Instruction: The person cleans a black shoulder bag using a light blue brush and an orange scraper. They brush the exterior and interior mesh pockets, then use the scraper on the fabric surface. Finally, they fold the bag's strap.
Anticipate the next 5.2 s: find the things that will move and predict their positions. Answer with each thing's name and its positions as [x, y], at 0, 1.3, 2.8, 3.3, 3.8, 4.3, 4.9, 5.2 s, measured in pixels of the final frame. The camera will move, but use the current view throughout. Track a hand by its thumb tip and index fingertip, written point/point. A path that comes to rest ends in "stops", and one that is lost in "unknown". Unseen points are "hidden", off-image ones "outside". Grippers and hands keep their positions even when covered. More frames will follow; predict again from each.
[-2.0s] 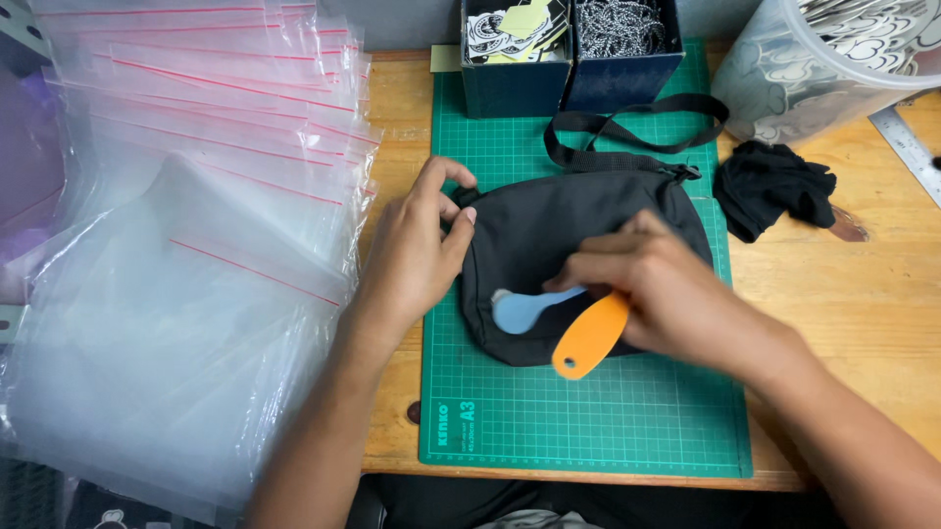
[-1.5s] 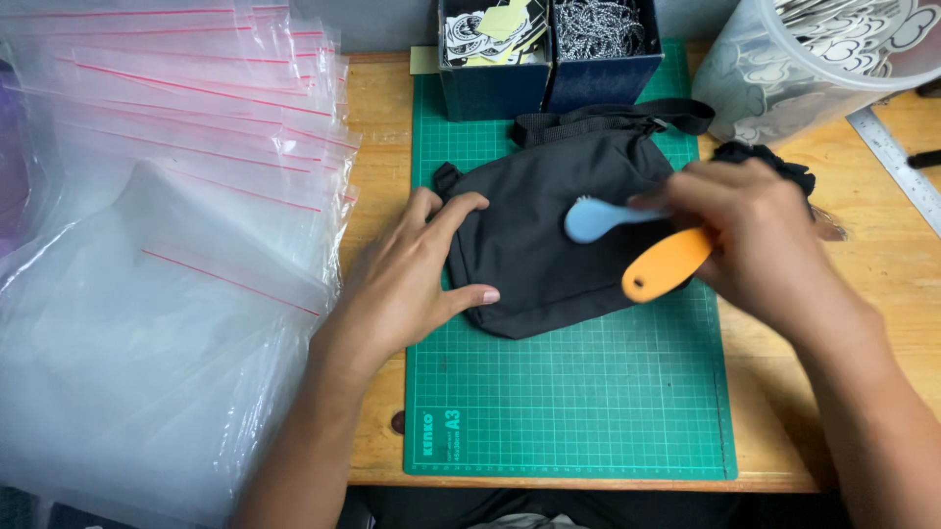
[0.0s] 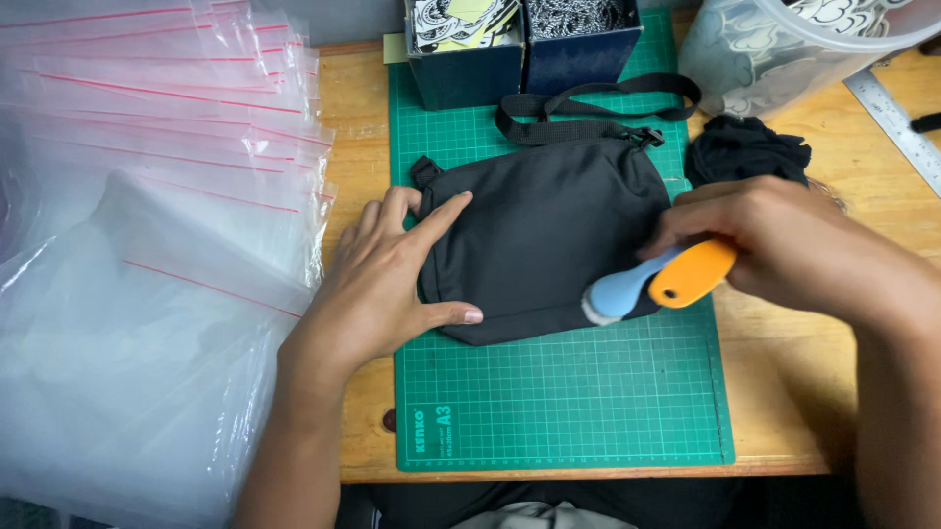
black shoulder bag: [544, 238] [541, 264] [543, 262] [544, 266] [548, 266] stops
light blue brush: [641, 275] [630, 178] [662, 146] [625, 197] [619, 203] [589, 256] [598, 314] [550, 319]
orange scraper: [703, 266] [710, 213] [713, 182] [660, 216] [662, 231] [636, 276] [638, 319] [588, 335]
left hand: [475, 318]/[466, 197] [544, 327]/[522, 267] [547, 324]/[536, 201] [549, 325]/[466, 166] [556, 326]/[464, 172] [553, 327]/[452, 176] [510, 367]/[460, 183] [508, 376]/[460, 184]
right hand: [724, 256]/[658, 268] [671, 159]/[652, 166] [705, 124]/[693, 138] [706, 213]/[647, 190] [681, 204]/[636, 195] [636, 254]/[597, 246] [664, 302]/[604, 306] [613, 314]/[550, 311]

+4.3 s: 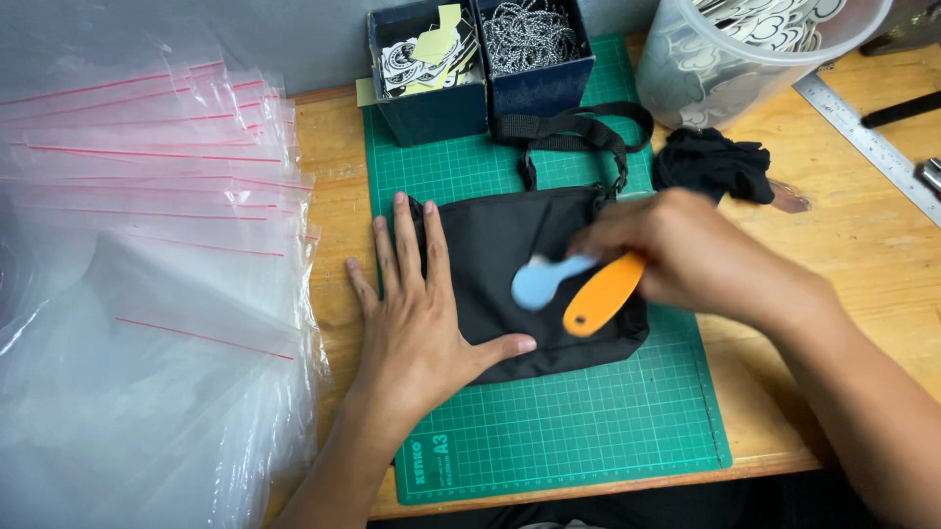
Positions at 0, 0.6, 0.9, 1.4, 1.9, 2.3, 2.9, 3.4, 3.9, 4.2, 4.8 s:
light blue brush: [566, 270] [581, 326] [535, 335] [470, 327] [524, 193] [611, 212] [600, 220] [640, 273] [523, 245] [593, 225] [634, 303]
orange scraper: [613, 287] [620, 328] [572, 348] [523, 359] [563, 252] [684, 215] [664, 247] [699, 275] [577, 290] [646, 240] [685, 295]
left hand: [539, 343]/[427, 205] [501, 386]/[436, 211] [500, 395]/[436, 212] [457, 403]/[397, 214] [463, 407]/[394, 212] [464, 407]/[421, 219] [465, 403]/[422, 218] [463, 404]/[425, 219] [464, 404]/[423, 219] [465, 404]/[422, 219] [542, 362]/[526, 228]
right hand: [611, 265]/[573, 261] [643, 310]/[586, 318] [595, 326]/[533, 327] [518, 328]/[470, 305] [559, 197]/[537, 178] [689, 208]/[636, 199] [655, 225]/[617, 213] [711, 260]/[662, 256] [554, 241]/[527, 234] [652, 218]/[615, 211] [722, 269]/[650, 288]

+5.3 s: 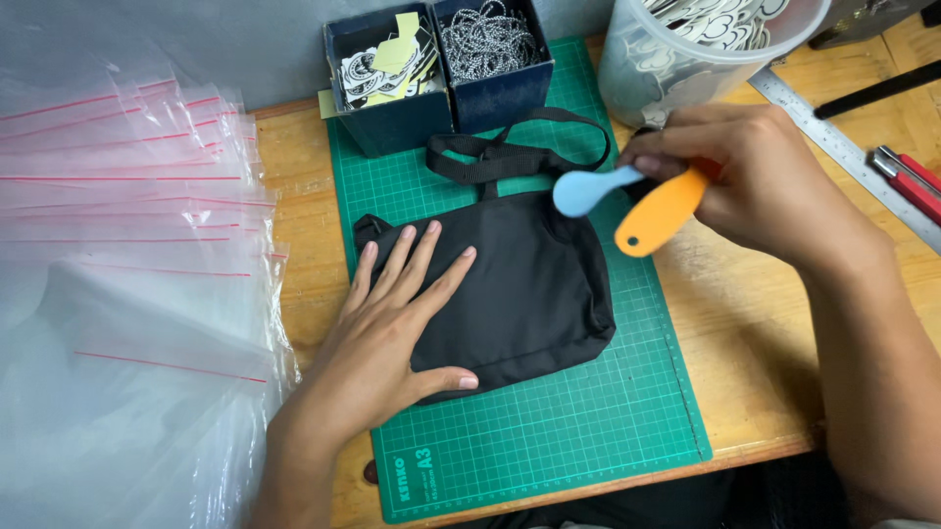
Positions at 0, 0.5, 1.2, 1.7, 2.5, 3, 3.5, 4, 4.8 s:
black shoulder bag: [493, 294] [490, 301] [468, 287] [366, 225] [459, 275] [479, 287] [536, 310] stops
light blue brush: [606, 182] [551, 243] [691, 149] [655, 146] [631, 134] [647, 151] stops
orange scraper: [670, 206] [603, 266] [809, 93] [818, 85] [690, 158] [648, 215] [753, 222] outside [815, 194]
left hand: [479, 386]/[475, 252] [462, 395]/[476, 265] [561, 356]/[554, 332] [265, 294]/[271, 231] [355, 257]/[306, 343] [454, 288]/[439, 224] [597, 248]/[596, 152] [682, 109]/[704, 91] [512, 204]/[526, 189]
right hand: [641, 162]/[631, 160] [605, 240]/[575, 236] [746, 124]/[720, 142] [698, 134]/[664, 142] [734, 176]/[682, 128] [620, 231]/[604, 189] [646, 218]/[634, 216] [768, 49]/[758, 29] [786, 134]/[789, 128]

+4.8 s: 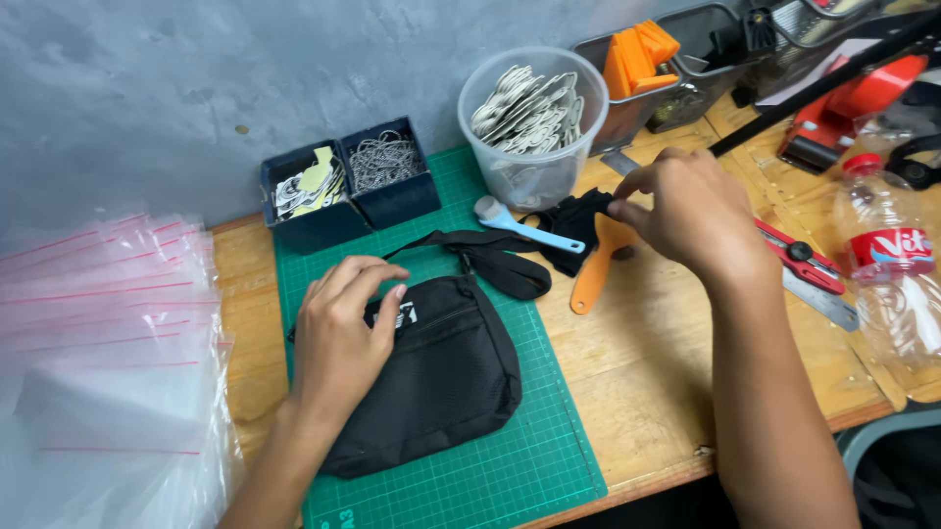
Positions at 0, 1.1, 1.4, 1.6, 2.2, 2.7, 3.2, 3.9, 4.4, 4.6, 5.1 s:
black shoulder bag: [415, 373] [373, 378] [390, 388] [397, 396] [380, 396] [377, 404] [362, 402] [360, 405] [357, 417] [372, 415] [373, 435]
light blue brush: [528, 231] [528, 231] [528, 231] [528, 231] [528, 231] [528, 231] [528, 231] [459, 227] [447, 243] stops
orange scraper: [598, 262] [505, 280] stops
left hand: [398, 288]/[407, 276] [311, 333]/[316, 319] [338, 327]/[331, 310] [320, 342]/[324, 305] [297, 338]/[288, 273] [292, 342]/[290, 274] [274, 358]/[285, 304] [386, 343]/[389, 325] [391, 344]/[385, 316] [395, 345]/[385, 325] [351, 310]/[345, 267]
right hand: [619, 210]/[626, 204] [441, 308]/[403, 260] [441, 312]/[421, 288] [442, 316]/[434, 303] [323, 312]/[335, 323] [321, 324]/[328, 320] [448, 279]/[456, 274] [527, 250]/[504, 238] [488, 285]/[517, 263] [509, 290]/[503, 262] [489, 238]/[449, 223]

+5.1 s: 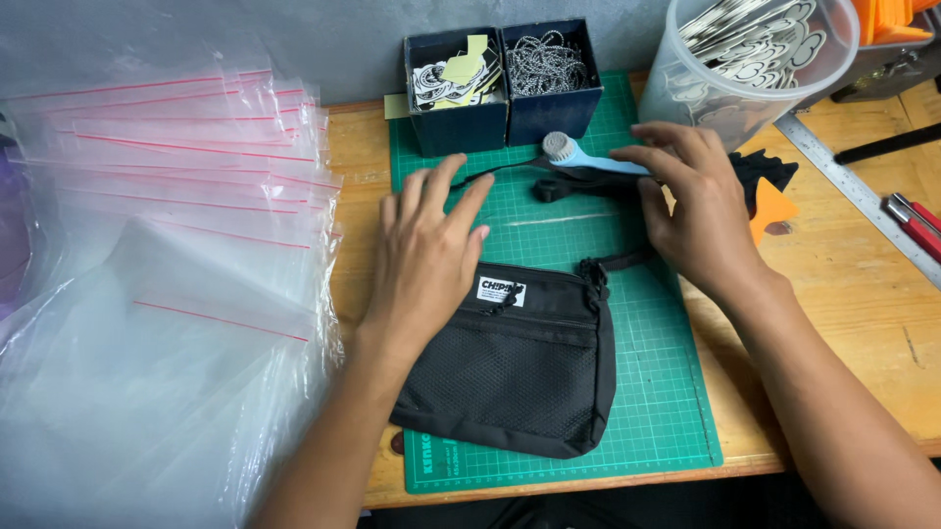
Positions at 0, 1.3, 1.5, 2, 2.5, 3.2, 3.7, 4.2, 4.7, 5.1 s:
black shoulder bag: [503, 360] [506, 367] [508, 365] [533, 404] stops
left hand: [482, 227]/[490, 178] [484, 239]/[536, 179] [525, 249]/[521, 158] [544, 274]/[510, 279] [483, 239]/[480, 230] [497, 228]/[505, 188] [354, 155]/[290, 128] [446, 200]/[432, 176] [508, 227]/[504, 195] [521, 235]/[505, 202]
right hand: [652, 180]/[615, 154] [587, 220]/[581, 201] [564, 175]/[565, 154] [534, 164]/[504, 144] [555, 224]/[540, 214] [544, 223]/[540, 225] [573, 199]/[579, 225] [584, 168]/[567, 152] [544, 212]/[531, 180] [548, 212]/[540, 200]

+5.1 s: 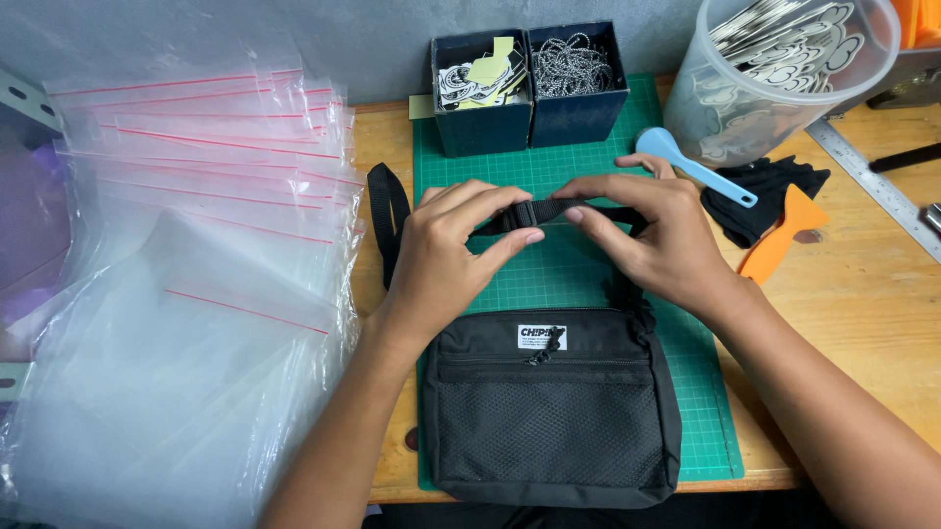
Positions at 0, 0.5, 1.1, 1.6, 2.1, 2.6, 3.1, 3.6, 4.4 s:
left hand: [541, 235]/[526, 202] [469, 182]/[454, 162] [543, 232]/[526, 209] [480, 192]/[464, 179] [529, 206]/[512, 184] [501, 206]/[500, 189] [519, 260]/[521, 264] [530, 244]/[534, 227] [521, 225]/[513, 224]
right hand: [569, 213]/[561, 200] [695, 152]/[687, 169] [567, 203]/[563, 208] [666, 151]/[675, 161] [599, 162]/[597, 168] [614, 170]/[603, 112] [566, 204]/[552, 194] [564, 205]/[560, 227] [545, 229]/[541, 178]

